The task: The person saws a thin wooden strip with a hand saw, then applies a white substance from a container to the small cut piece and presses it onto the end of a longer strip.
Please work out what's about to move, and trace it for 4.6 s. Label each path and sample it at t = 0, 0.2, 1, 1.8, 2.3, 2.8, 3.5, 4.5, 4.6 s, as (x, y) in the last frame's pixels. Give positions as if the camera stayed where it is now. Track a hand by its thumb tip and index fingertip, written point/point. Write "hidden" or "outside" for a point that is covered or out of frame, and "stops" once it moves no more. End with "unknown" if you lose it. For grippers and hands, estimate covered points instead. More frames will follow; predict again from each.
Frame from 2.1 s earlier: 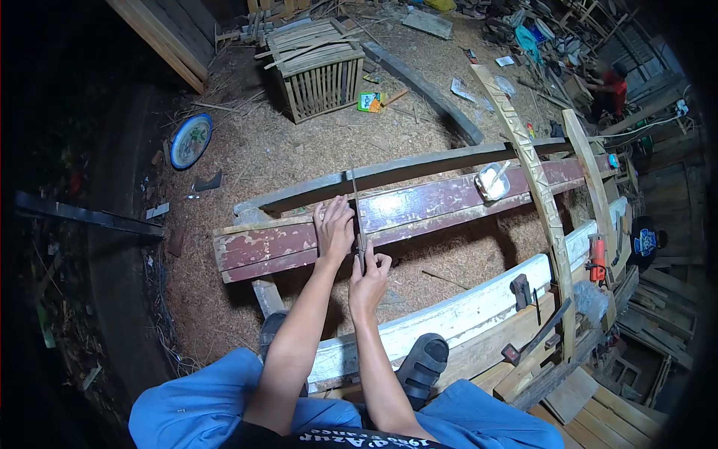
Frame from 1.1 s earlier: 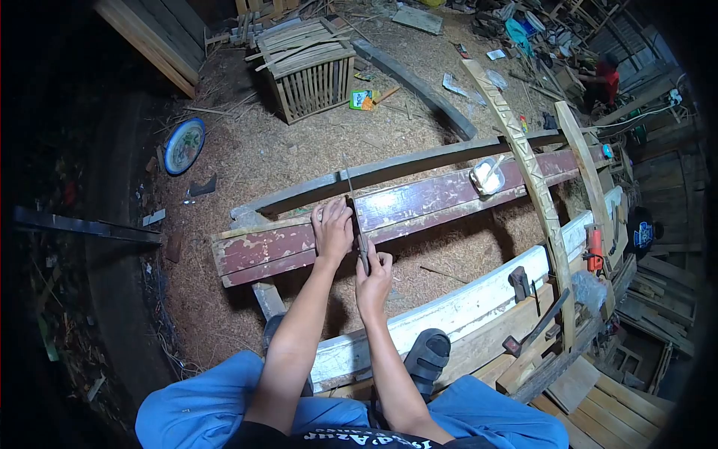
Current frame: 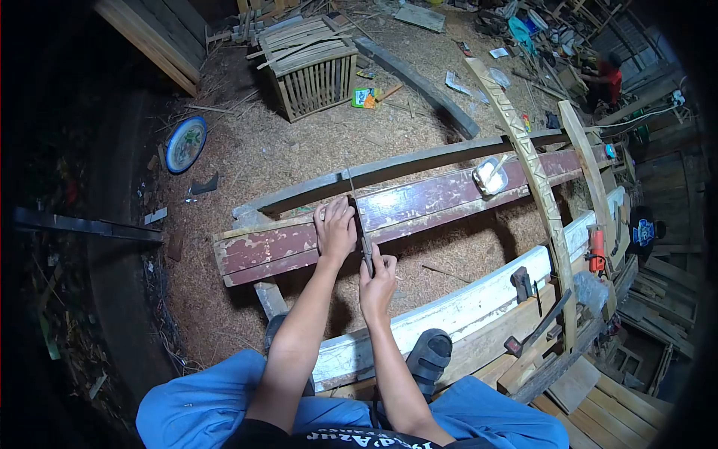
left hand: (351, 215)/(352, 208) (351, 216)/(351, 208) (355, 214)/(349, 193) (351, 216)/(352, 208) stops

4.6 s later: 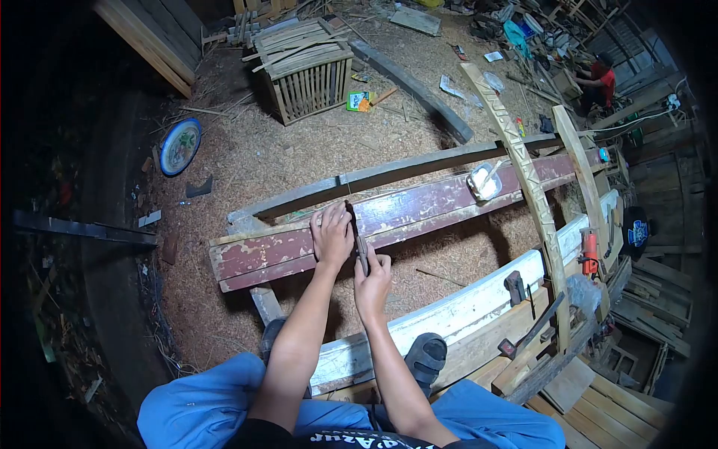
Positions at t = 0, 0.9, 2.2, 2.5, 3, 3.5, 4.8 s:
hand saw: (356, 223) (355, 221) (370, 220) (362, 224) (353, 217) (354, 221) (352, 214)

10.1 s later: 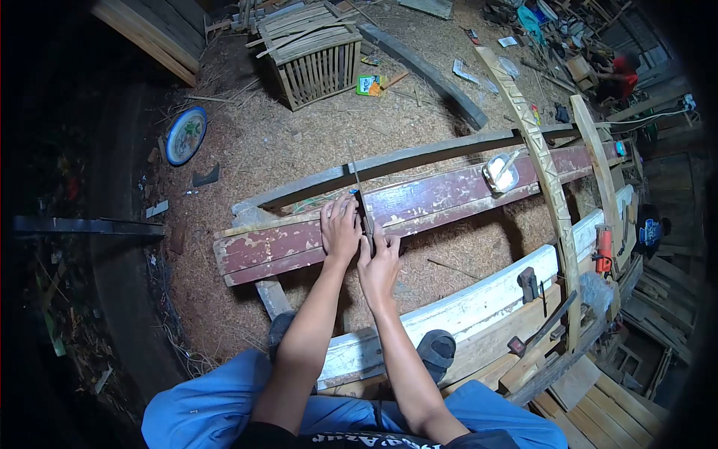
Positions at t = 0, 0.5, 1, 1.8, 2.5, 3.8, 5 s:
hand saw: (362, 199) (364, 211) (378, 217) (365, 215) (363, 208) (363, 213) (366, 203)
right hand: (367, 239)/(378, 224) (370, 254)/(381, 238) (380, 257)/(390, 243) (370, 260)/(381, 243) (370, 252)/(381, 234) (369, 253)/(380, 236) (371, 244)/(383, 227)

